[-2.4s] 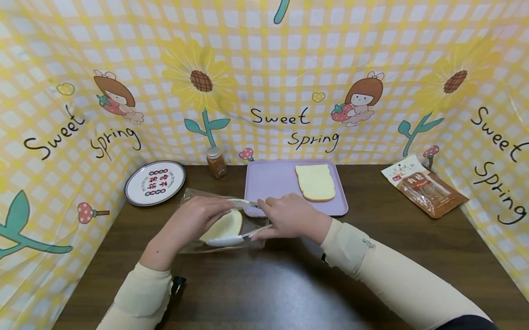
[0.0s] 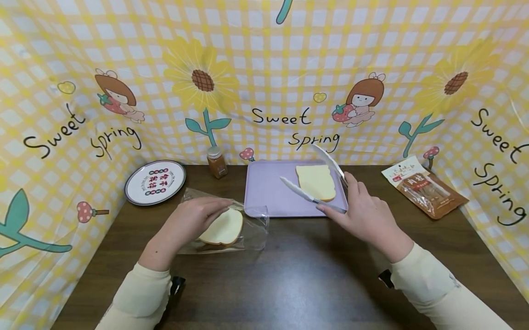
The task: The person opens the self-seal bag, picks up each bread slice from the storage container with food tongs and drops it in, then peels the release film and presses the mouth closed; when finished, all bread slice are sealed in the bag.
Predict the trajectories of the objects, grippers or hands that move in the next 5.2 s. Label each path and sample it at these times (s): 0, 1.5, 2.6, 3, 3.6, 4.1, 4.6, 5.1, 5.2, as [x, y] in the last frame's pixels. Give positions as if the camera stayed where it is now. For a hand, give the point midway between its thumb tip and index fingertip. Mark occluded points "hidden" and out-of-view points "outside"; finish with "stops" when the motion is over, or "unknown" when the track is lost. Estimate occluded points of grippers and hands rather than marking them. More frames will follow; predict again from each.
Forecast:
white food tongs: [335, 191] [329, 200] [328, 200] [328, 200] [327, 200] [328, 197] [327, 194] [326, 196] [326, 198]
white bread slice: [316, 182] [316, 182] [316, 182] [315, 181] [312, 179] [312, 175] [306, 169] [299, 170] [298, 171]
right hand: [324, 191] [321, 198] [318, 199] [318, 201] [317, 201] [317, 200] [316, 193] [315, 197] [315, 199]

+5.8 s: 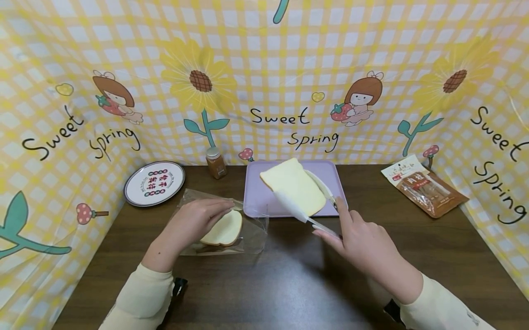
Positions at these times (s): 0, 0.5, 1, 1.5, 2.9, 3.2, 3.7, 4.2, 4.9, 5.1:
white food tongs: [328, 215] [330, 232] [330, 242] [325, 246] [308, 238] [302, 236] [291, 232] [285, 230] [271, 227] [268, 228]
white bread slice: [293, 189] [292, 208] [291, 224] [288, 235] [270, 233] [265, 231] [254, 229] [246, 227] [237, 226] [234, 227]
right hand: [316, 215] [320, 231] [321, 240] [317, 245] [296, 235] [292, 234] [282, 231] [275, 228] [262, 226] [259, 226]

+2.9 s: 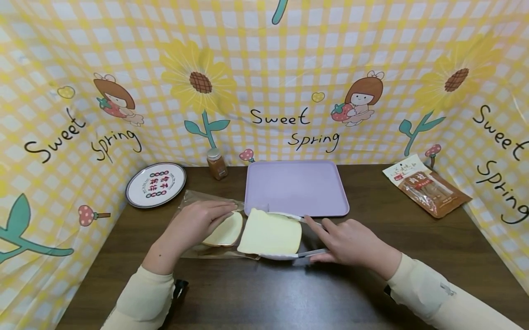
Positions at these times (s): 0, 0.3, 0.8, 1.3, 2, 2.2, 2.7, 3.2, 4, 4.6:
white food tongs: [308, 238] [302, 237] [292, 233] [285, 231] [272, 228] [269, 228] [263, 228] [259, 227] [248, 226] [245, 226]
white bread slice: [270, 234] [266, 232] [255, 230] [247, 228] [238, 227] [234, 228] [231, 227] [228, 226] [222, 224] [220, 223]
right hand: [297, 236] [292, 235] [283, 232] [276, 229] [263, 227] [260, 227] [259, 228] [255, 229] [246, 230] [242, 230]

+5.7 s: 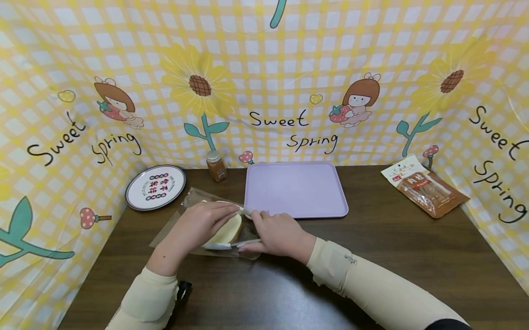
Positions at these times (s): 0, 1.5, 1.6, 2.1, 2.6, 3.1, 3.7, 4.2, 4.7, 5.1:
white food tongs: [245, 229] [257, 232] [259, 233] [265, 234] [273, 232] [293, 236] [338, 200] [377, 194] [388, 200] [387, 201]
right hand: [242, 233] [251, 238] [253, 238] [258, 238] [268, 236] [285, 238] [326, 197] [364, 191] [377, 199] [377, 200]

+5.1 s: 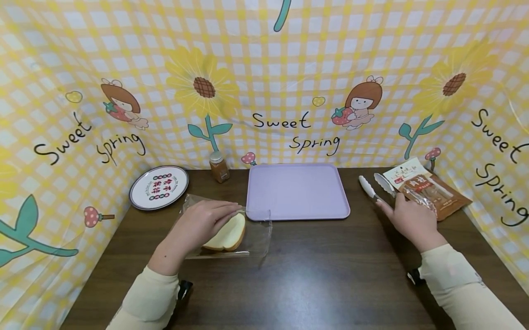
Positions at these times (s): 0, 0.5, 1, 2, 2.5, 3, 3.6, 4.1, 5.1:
left hand: [230, 212] [229, 212] [229, 212] [234, 218] [235, 221] [237, 206] [252, 197] [257, 205] [259, 206]
right hand: [379, 201] [378, 207] [377, 210] [363, 203] [331, 202] [302, 195] [269, 196] [263, 206] [262, 208]

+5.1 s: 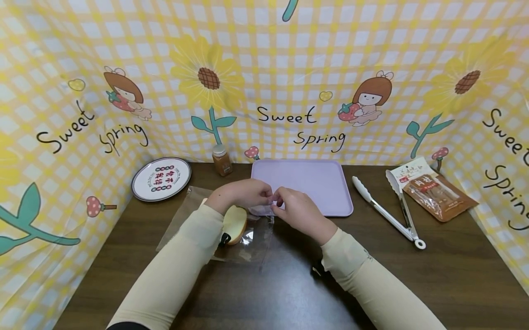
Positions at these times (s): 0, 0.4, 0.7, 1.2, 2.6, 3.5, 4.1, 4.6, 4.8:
thin release film strip: hidden hidden hidden [272, 208] [270, 213] [275, 232] [276, 251] [272, 273] [272, 282]
right hand: [264, 204] [265, 205] [265, 204] [265, 205] [272, 220] [278, 240] [279, 262] [281, 286] [281, 298]

